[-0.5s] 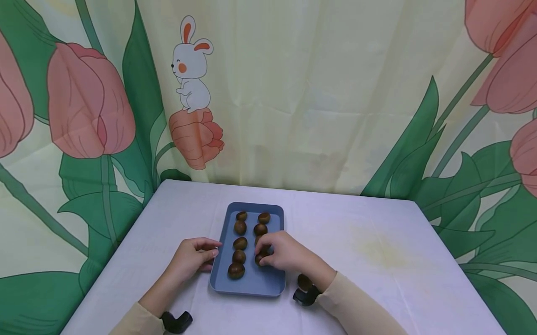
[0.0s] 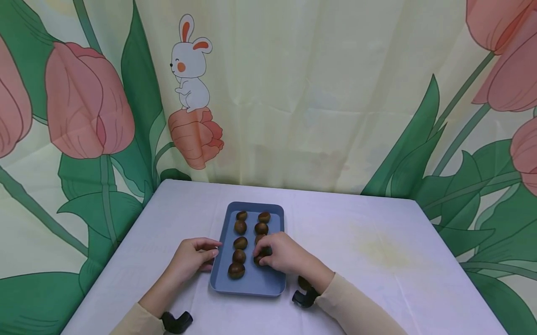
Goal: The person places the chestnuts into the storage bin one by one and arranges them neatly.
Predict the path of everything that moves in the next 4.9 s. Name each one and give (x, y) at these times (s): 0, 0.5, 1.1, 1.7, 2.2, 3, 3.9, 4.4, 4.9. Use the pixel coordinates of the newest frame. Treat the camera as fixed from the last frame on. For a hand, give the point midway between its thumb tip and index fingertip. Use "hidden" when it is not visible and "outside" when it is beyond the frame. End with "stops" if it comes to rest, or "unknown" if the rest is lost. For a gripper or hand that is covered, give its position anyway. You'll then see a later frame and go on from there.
brown chestnut: (305, 282) (305, 282) (305, 282) (305, 282) (305, 282) (305, 282) (306, 281) (305, 279) (300, 265)
right hand: (258, 262) (260, 256) (261, 253) (264, 250) (275, 250) (303, 263) (305, 282) (304, 280) (300, 266)

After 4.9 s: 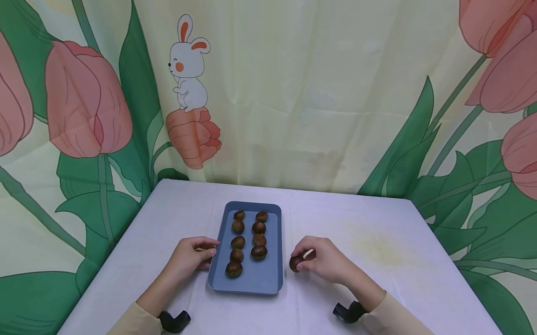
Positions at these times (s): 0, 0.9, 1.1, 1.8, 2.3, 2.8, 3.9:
brown chestnut: (297, 263) (265, 262) (261, 266) stops
right hand: (297, 264) (265, 265) (260, 270) (258, 276) (258, 273) (257, 268) (268, 246)

